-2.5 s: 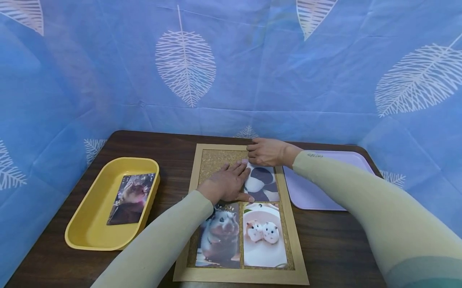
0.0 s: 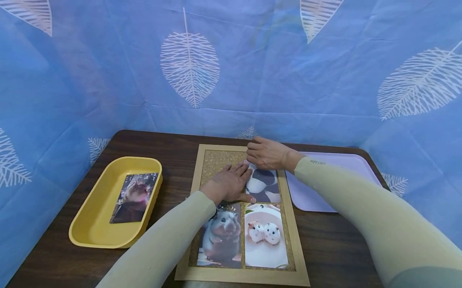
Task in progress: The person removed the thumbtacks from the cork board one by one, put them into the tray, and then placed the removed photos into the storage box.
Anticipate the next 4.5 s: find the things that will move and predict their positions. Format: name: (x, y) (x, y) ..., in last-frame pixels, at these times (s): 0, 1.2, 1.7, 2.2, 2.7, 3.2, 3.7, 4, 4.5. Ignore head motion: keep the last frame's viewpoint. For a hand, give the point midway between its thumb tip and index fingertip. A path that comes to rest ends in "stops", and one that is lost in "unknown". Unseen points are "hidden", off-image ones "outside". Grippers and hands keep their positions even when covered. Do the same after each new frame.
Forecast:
right hand: (258, 159) (297, 153) (323, 165) (327, 174) (325, 176) (313, 176) (287, 183) (282, 188) (281, 191)

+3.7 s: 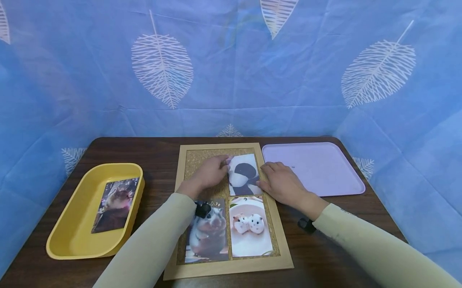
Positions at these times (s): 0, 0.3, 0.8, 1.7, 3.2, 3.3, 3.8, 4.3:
black-and-white panda photo: (244, 174) (244, 174) (244, 174) (245, 174) (229, 166) (226, 167) (216, 168) (189, 169)
left hand: (234, 161) (227, 154) (225, 159) (235, 154) (226, 159) (224, 159) (214, 157) (187, 159)
right hand: (266, 175) (261, 180) (261, 183) stops

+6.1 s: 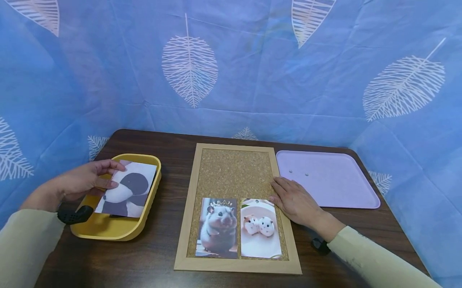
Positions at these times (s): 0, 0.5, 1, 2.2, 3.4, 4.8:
black-and-white panda photo: (126, 188) (129, 190) (130, 191) (133, 194) stops
left hand: (129, 178) (132, 180) (132, 180) (147, 179) (219, 226) unknown

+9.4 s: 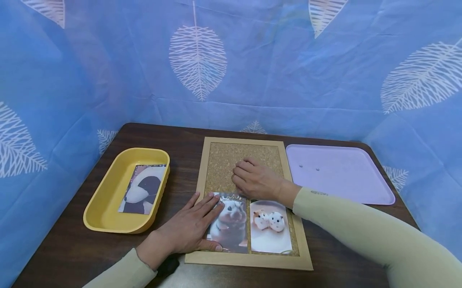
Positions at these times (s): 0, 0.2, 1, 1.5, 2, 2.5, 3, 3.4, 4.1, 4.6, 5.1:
right hand: (242, 180) (252, 173) (309, 161) (325, 166) (326, 170) (324, 171) (307, 172) (276, 192) (250, 216) (249, 219) unknown

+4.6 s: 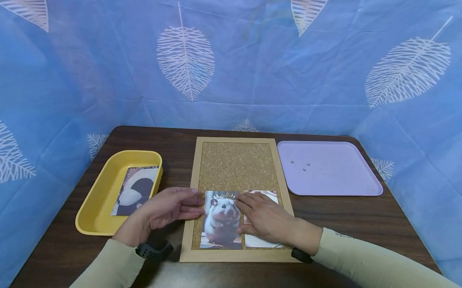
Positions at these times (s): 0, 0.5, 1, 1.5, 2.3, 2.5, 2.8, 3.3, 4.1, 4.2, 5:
photo of a crowned hamster: (222, 219) (222, 219) (223, 218) (223, 218) (219, 212) (219, 207) (217, 202) (208, 197) (151, 182) (143, 181) (125, 191)
left hand: (204, 193) (204, 191) (209, 192) (217, 203) (215, 199) (212, 195) (210, 191) (203, 184) (148, 169) (141, 168) (126, 177)

